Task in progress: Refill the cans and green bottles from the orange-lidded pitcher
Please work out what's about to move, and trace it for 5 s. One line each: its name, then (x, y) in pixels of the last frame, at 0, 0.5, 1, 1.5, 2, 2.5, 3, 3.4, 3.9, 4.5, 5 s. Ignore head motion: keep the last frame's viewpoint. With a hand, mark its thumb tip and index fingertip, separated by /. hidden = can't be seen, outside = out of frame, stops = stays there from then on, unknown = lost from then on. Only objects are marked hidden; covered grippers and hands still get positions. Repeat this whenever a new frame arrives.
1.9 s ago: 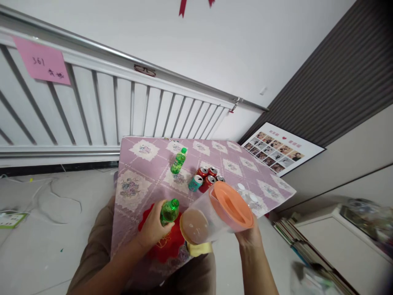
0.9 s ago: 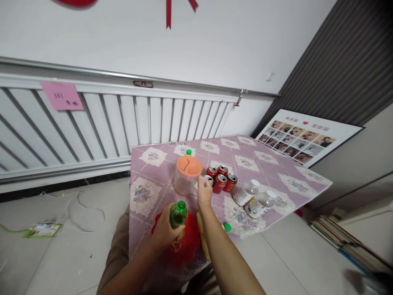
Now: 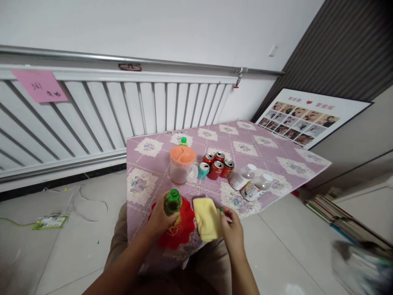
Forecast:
green bottle cap: (221, 211) (223, 212) (208, 194) (174, 192) stops
right hand: (221, 210)/(222, 208) (222, 213)/(220, 205) (206, 197)/(206, 193) (175, 195)/(170, 185) (175, 196)/(169, 189) (173, 197)/(174, 193) (172, 198)/(172, 183) (173, 196)/(173, 189) (169, 197)/(175, 183) (182, 195)/(180, 188) (185, 192)/(179, 188)

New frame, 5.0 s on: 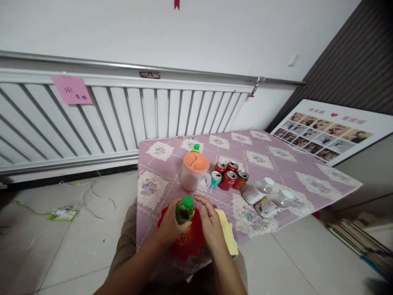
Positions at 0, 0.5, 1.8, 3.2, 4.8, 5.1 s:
yellow cloth: (227, 233) (227, 233) (215, 232) (202, 218) (192, 221) (191, 221)
right hand: (200, 202)/(193, 197) (190, 203)/(189, 198) (218, 216)/(218, 207) (203, 215)/(208, 198) (193, 216)/(198, 201) (193, 218)/(198, 202)

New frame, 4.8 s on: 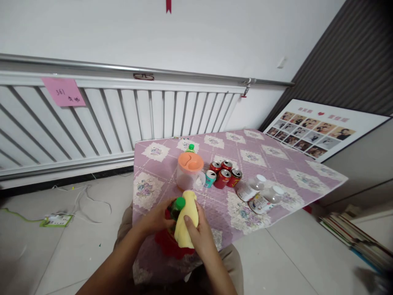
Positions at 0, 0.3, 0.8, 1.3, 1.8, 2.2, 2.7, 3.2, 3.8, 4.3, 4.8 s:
green bottle cap: (180, 202) (180, 202) (180, 203) (179, 203) (179, 202) (180, 203) (179, 201) (178, 199) (178, 201) (173, 192) (161, 185)
yellow cloth: (186, 219) (186, 219) (185, 221) (185, 220) (185, 219) (194, 217) (191, 220) (187, 222) (190, 232) (195, 221) (193, 237)
left hand: (176, 222)/(182, 199) (183, 221)/(176, 200) (181, 220)/(176, 200) (183, 223)/(178, 201) (183, 222)/(178, 201) (180, 222)/(176, 202) (181, 223)/(178, 202) (183, 223)/(178, 201) (181, 221)/(176, 200) (181, 220)/(179, 197) (177, 213)/(171, 193)
right hand: (187, 215)/(192, 199) (187, 216)/(193, 200) (186, 218)/(193, 201) (186, 218)/(191, 201) (188, 216)/(193, 199) (196, 213)/(200, 200) (196, 225)/(190, 207) (194, 232)/(184, 215) (199, 237)/(188, 219) (195, 217)/(195, 200) (198, 214)/(184, 223)

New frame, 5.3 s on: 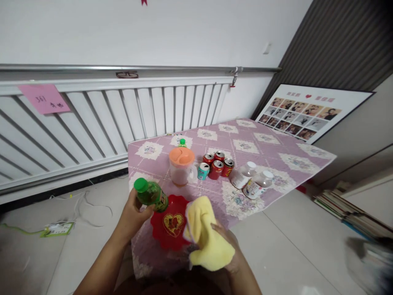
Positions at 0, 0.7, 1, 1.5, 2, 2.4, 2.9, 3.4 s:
green plastic bottle: (152, 196) (169, 208) (185, 221) (237, 190) (235, 185) (233, 182) (232, 178) (231, 178)
green bottle cap: (141, 185) (163, 193) (182, 204) (243, 176) (241, 172) (241, 169) (238, 166) (238, 165)
yellow cloth: (199, 224) (213, 220) (214, 226) stops
left hand: (155, 202)/(147, 187) (170, 216)/(165, 195) unknown

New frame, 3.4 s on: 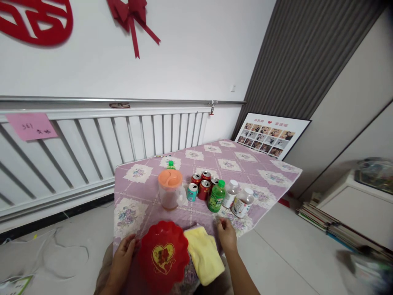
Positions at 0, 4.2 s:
green plastic bottle: (171, 168) (143, 244)
green bottle cap: (171, 163) (128, 224)
left hand: (136, 237)/(136, 235) (150, 253)/(141, 234)

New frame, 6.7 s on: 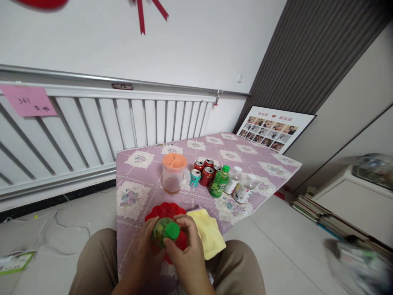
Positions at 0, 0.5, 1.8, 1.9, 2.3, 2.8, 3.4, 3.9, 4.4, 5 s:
green bottle cap: (173, 231) (173, 231) (172, 231) (172, 231) (172, 230) (173, 232) (174, 232) (177, 231) (178, 231) (181, 228)
right hand: (168, 238)/(175, 223) (169, 236)/(176, 222) (170, 238)/(175, 215) (169, 237)/(175, 217) (172, 235)/(170, 219) (170, 237)/(175, 219) (173, 236)/(174, 222) (175, 235)/(177, 221) (175, 236)/(177, 221) (179, 233)/(181, 217)

